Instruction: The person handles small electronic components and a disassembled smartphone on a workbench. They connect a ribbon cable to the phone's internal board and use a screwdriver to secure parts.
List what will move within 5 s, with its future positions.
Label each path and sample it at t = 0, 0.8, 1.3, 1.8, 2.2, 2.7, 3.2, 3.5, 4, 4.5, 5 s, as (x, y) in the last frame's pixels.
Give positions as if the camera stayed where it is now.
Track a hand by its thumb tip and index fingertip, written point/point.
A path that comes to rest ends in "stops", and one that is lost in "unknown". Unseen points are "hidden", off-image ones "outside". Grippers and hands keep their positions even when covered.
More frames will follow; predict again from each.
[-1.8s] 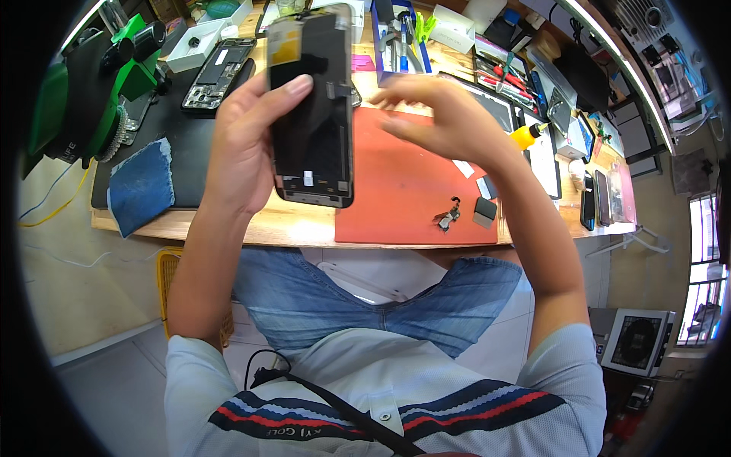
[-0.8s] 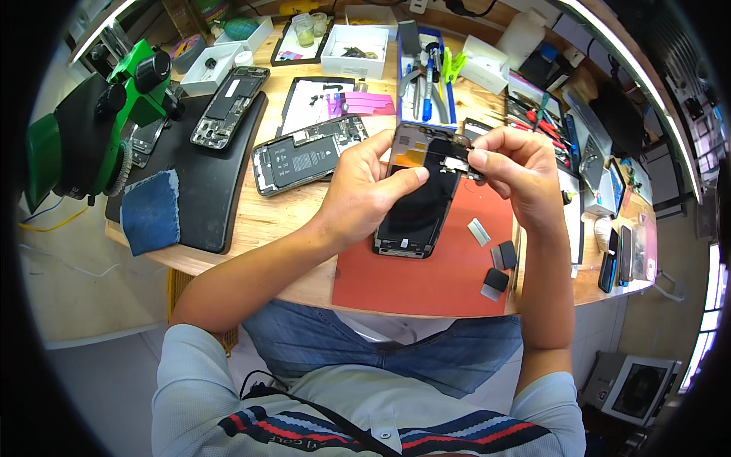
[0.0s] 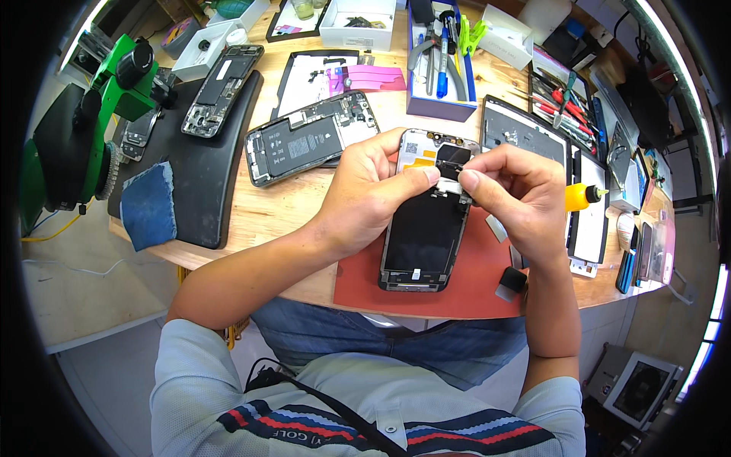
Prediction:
black phone display panel: (426, 213) (425, 225) (420, 227) (417, 232) (416, 230) (419, 231) (418, 233) (426, 244) (428, 247) (424, 242) (433, 248)
earpiece speaker with ribbon cable: (455, 189) (449, 186) (444, 197) (453, 205) (450, 209) (451, 214) (453, 210) (464, 227) (464, 228) (458, 221) (466, 228)
left hand: (437, 174)/(447, 143) (433, 163)/(446, 161) (438, 168)/(443, 165) (439, 170)/(444, 170) (442, 173)/(446, 174) (441, 181)/(441, 180) (444, 179)/(450, 177) (456, 198)/(463, 193) (463, 203)/(465, 202) (459, 199)/(459, 201) (467, 195)/(477, 183)
right hand: (465, 177)/(465, 176) (464, 180)/(465, 179) (459, 192)/(462, 188) (487, 169)/(492, 172) (485, 166)/(484, 163) (482, 169)/(480, 164) (512, 122)/(505, 125) (490, 60)/(486, 63) (619, 84)/(599, 72) (342, 65)/(347, 60) (323, 35)/(328, 34)

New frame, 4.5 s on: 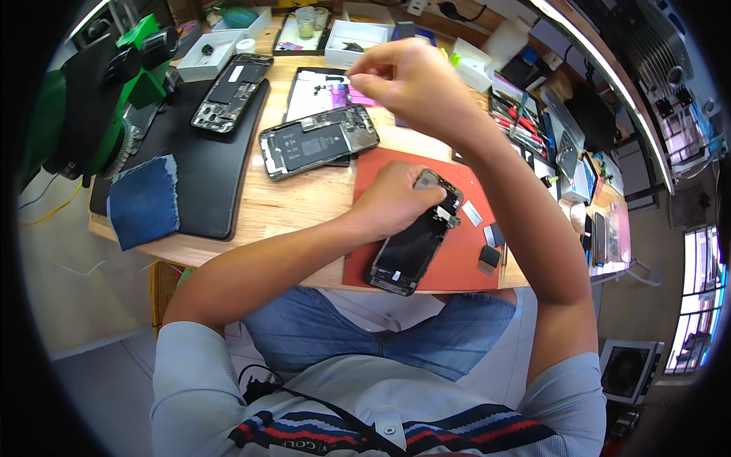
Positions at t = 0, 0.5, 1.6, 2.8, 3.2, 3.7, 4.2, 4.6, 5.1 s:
black phone display panel: (416, 234) (426, 238) (421, 210) (425, 222) (430, 217) (430, 219) (426, 211) (422, 210) (423, 217)
earpiece speaker with ribbon cable: (445, 214) (455, 217) (443, 191) (448, 204) (452, 205) (449, 207) (443, 194) (441, 191) (442, 201)
small white cleaning wad: hidden (322, 58) (448, 157) (455, 164) (461, 166) (490, 140) (468, 150) (444, 157) (442, 167)
left hand: (445, 195)/(444, 199) (453, 190)/(459, 183) (435, 167)/(437, 182) (443, 182)/(438, 196) (448, 184)/(453, 189) (438, 180)/(440, 187) (437, 169)/(441, 176) (433, 167)/(440, 178) (435, 179)/(436, 181)
right hand: (366, 81)/(365, 78) (333, 55)/(335, 55) (449, 162)/(450, 146) (455, 167)/(459, 164) (462, 165)/(467, 167) (495, 139)/(492, 139) (466, 154)/(474, 149) (445, 168)/(453, 157) (452, 174)/(452, 160)

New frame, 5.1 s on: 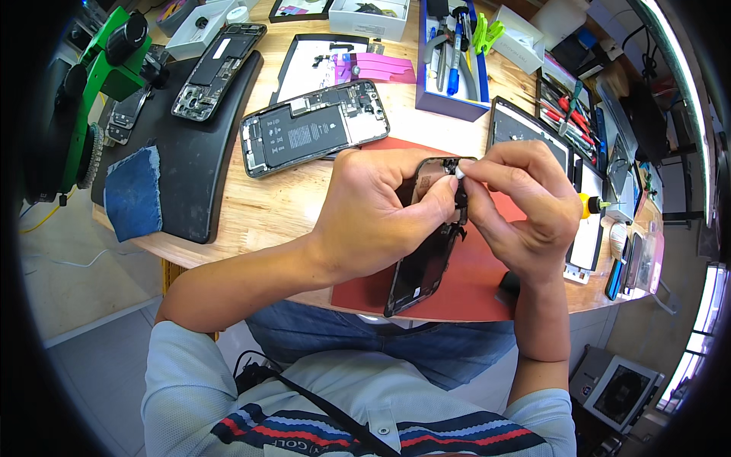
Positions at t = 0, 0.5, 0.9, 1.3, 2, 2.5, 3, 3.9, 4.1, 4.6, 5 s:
black phone display panel: (428, 235) (430, 237) (433, 239) (430, 225) (432, 224) (435, 223) (431, 211) (437, 214) (438, 213) (438, 218) (438, 220)
earpiece speaker with ribbon cable: (456, 217) (456, 221) (459, 232) (454, 208) (455, 210) (456, 216) (453, 188) (460, 196) stops
small white cleaning wad: (460, 173) (461, 176) (540, 149) (511, 127) hidden hidden hidden hidden hidden hidden hidden
left hand: (449, 188)/(452, 187) (453, 183)/(454, 206) (463, 188)/(457, 203) (449, 166)/(455, 166) (456, 169)/(460, 153) (459, 176)/(463, 163) (446, 144)/(455, 133) (449, 171)/(456, 150) (450, 175)/(456, 151) (458, 176)/(462, 156) (455, 177)/(461, 160)
right hand: (474, 182)/(474, 166) (477, 185)/(479, 173) (548, 157)/(551, 143) (517, 135)/(521, 133) (518, 126)/(518, 129) (514, 145)/(511, 135) (503, 168)/(508, 160) (477, 186)/(484, 179) (480, 182)/(488, 176) (479, 179)/(490, 173) (479, 178)/(489, 168)

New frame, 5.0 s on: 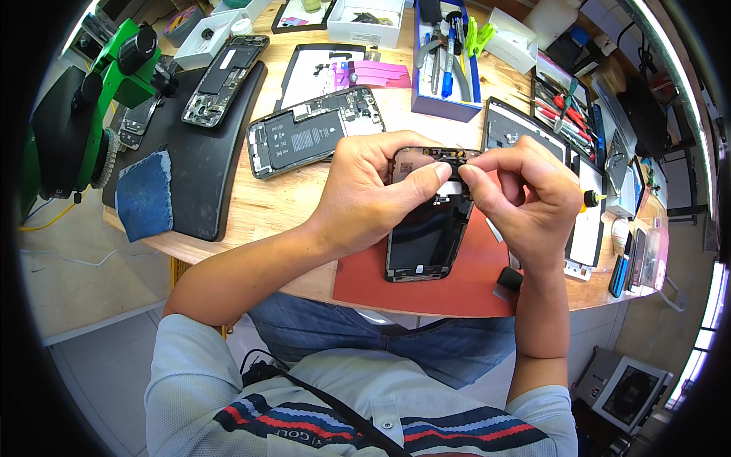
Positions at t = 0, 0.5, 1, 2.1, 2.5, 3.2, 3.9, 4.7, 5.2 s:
black phone display panel: (431, 215) (429, 215) (430, 213) (420, 227) (422, 230) (422, 229) (421, 230) (432, 226) (433, 226)
earpiece speaker with ribbon cable: (452, 187) (451, 188) (447, 186) (453, 197) (456, 203) (456, 200) (458, 204) (460, 197) (459, 196)
left hand: (445, 174)/(452, 158) (447, 168)/(453, 161) (444, 169)/(450, 159) (445, 179)/(441, 184) (448, 191)/(447, 191) (450, 186)/(449, 183) (449, 188)/(450, 183) (444, 165)/(459, 178) (448, 171)/(457, 166)

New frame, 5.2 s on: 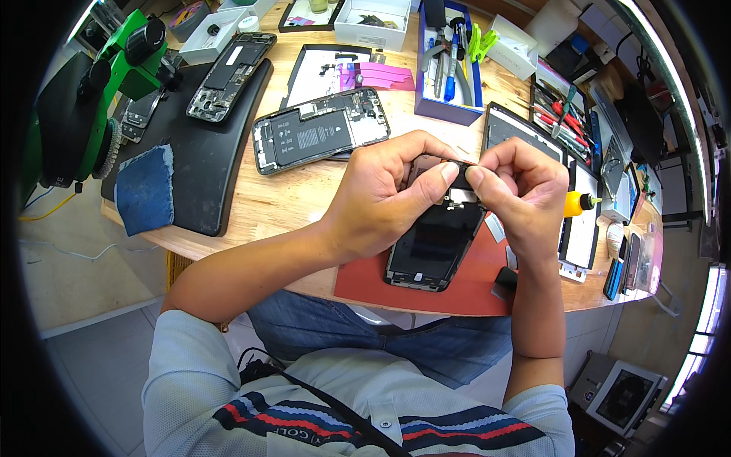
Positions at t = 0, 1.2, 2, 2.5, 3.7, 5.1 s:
earpiece speaker with ribbon cable: (461, 195) (459, 202) (452, 189) (456, 172) (453, 176) (464, 176)
left hand: (451, 171)/(460, 167) (447, 176)/(451, 174) (442, 161)/(442, 165) (446, 166)/(448, 167) (435, 170)/(444, 171) (456, 193)/(462, 169)
right hand: (468, 173)/(478, 171) (461, 168)/(475, 179) (464, 207)/(478, 185) (469, 183)/(485, 172) (468, 181)/(481, 167) (473, 187)/(484, 168)

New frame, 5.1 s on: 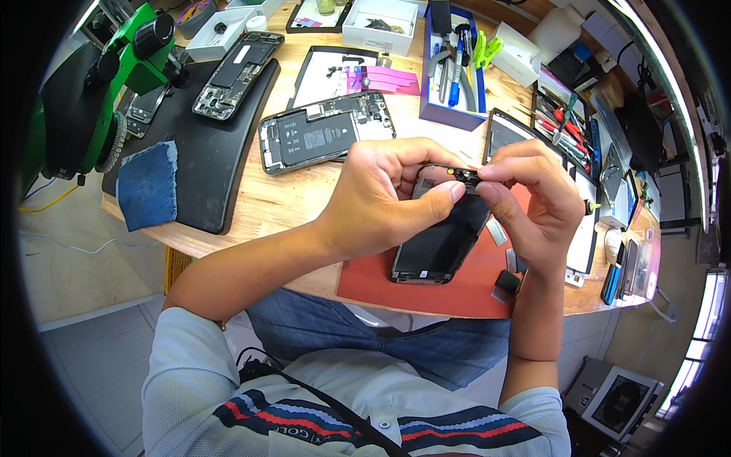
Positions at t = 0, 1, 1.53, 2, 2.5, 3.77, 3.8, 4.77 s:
black phone display panel: (440, 225) (364, 246) stops
earpiece speaker with ribbon cable: (467, 181) (408, 288) (420, 275) stops
left hand: (460, 196)/(465, 173) (410, 261)/(443, 224) (403, 289)/(418, 265) (409, 288)/(422, 265) (377, 292)/(414, 270) (404, 314)/(413, 270) (405, 313)/(415, 270) (347, 305)/(403, 266)
right hand: (476, 190)/(487, 172) (437, 337)/(442, 309) (447, 265)/(461, 262) (438, 259)/(454, 260) (442, 259)/(454, 260) (531, 298)/(537, 292) (529, 299)/(536, 293) (506, 314)/(509, 309)

